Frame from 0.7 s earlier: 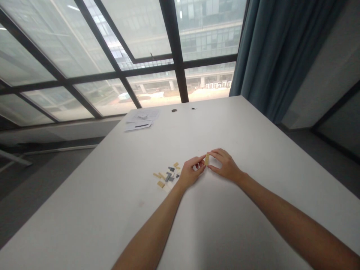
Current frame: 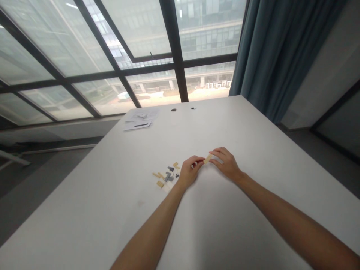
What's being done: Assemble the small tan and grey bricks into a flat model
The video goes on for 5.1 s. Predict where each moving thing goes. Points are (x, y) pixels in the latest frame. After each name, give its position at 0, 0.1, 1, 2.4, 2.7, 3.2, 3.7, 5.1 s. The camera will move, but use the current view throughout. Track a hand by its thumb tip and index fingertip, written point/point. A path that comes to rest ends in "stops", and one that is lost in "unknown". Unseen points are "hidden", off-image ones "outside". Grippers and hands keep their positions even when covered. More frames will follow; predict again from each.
left hand: (203, 162)/(205, 161) (203, 162)/(205, 160) (201, 161)/(202, 157) (208, 166)/(203, 154) (208, 166)/(203, 154) (208, 166)/(205, 154) (207, 164)/(206, 157) (205, 164)/(206, 158)
right hand: (211, 160)/(209, 154) (211, 160)/(209, 154) (210, 161)/(209, 159) (209, 164)/(209, 165) (209, 164)/(206, 155) stops

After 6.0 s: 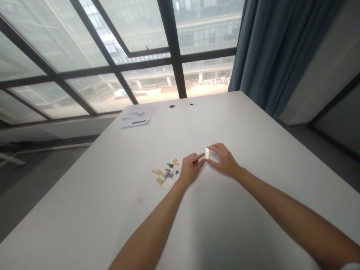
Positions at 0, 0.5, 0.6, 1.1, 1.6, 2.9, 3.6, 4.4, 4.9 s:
right hand: (209, 159)/(207, 149) (208, 159)/(207, 149) (208, 159)/(207, 149) (207, 159)/(207, 149) (208, 158)/(208, 150) (212, 152)/(211, 152) (212, 153)/(208, 152) stops

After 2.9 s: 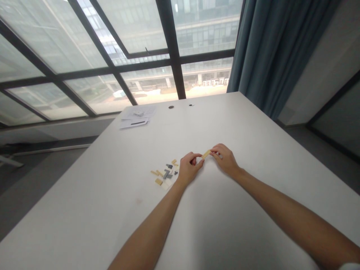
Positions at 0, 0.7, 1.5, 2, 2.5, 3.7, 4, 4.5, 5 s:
left hand: (202, 161)/(202, 157) (200, 158)/(200, 155) (198, 156)/(199, 151) (198, 156)/(199, 151) (198, 156)/(199, 151) (198, 155)/(198, 154) (199, 157)/(200, 152) (204, 161)/(200, 148) (204, 160)/(200, 149)
right hand: (211, 153)/(210, 153) (210, 153)/(207, 152) (209, 155)/(207, 154) (208, 155)/(207, 154) (209, 155)/(207, 154) (207, 160)/(208, 159) (205, 160)/(210, 160) (208, 157)/(208, 159) (207, 159)/(206, 160)

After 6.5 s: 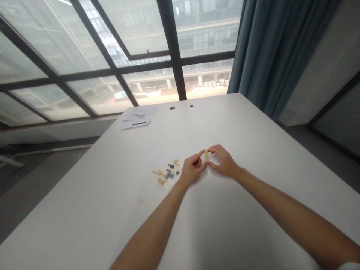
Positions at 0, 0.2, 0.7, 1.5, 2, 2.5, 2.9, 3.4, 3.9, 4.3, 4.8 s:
left hand: (206, 163)/(205, 150) (206, 163)/(205, 150) (206, 163)/(205, 152) (204, 159)/(205, 156) (207, 161)/(204, 157) (205, 161)/(203, 157) (202, 159)/(202, 156) (200, 156)/(200, 153) (199, 155)/(199, 156) (202, 159)/(201, 151) (206, 160)/(201, 150)
right hand: (209, 162)/(207, 153) (209, 162)/(207, 152) (208, 162)/(207, 153) (209, 156)/(211, 153) (209, 156)/(212, 154) (212, 153)/(212, 154) (211, 154)/(208, 151) (210, 155)/(208, 155) (209, 157)/(208, 156) stops

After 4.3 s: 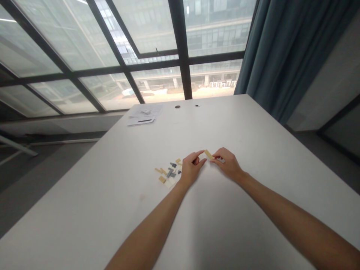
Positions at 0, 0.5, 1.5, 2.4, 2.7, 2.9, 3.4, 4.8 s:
left hand: (205, 160)/(204, 152) (209, 162)/(204, 150) (207, 162)/(203, 152) (208, 165)/(207, 152) (208, 164)/(206, 150) (208, 164)/(207, 151) (207, 164)/(207, 152) (207, 161)/(208, 158)
right hand: (211, 160)/(213, 160) (212, 159)/(213, 160) (212, 161)/(208, 157) (212, 164)/(208, 152) (212, 163)/(209, 152) (211, 163)/(209, 152) (211, 163)/(209, 153) (211, 159)/(213, 154)

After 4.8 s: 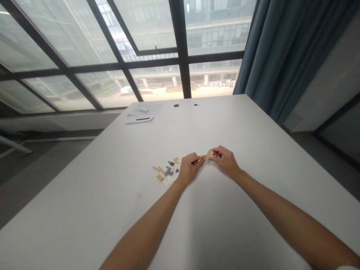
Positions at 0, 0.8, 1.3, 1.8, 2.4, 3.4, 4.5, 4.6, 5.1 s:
tan rectangular brick plate: (209, 154) (207, 153) (206, 153) (206, 154) (205, 155) (204, 155) (209, 149) stops
left hand: (205, 160)/(206, 157) (202, 157)/(204, 154) (201, 156)/(203, 152) (201, 156)/(200, 148) (200, 155)/(200, 154) (206, 161)/(202, 150) (208, 155)/(208, 146) (208, 152)/(207, 143) (206, 152)/(206, 145)
right hand: (209, 158)/(211, 153) (212, 153)/(208, 150) (211, 156)/(207, 153) (210, 156)/(207, 154) (208, 160)/(207, 158) (208, 160)/(208, 159) (212, 154)/(209, 146) stops

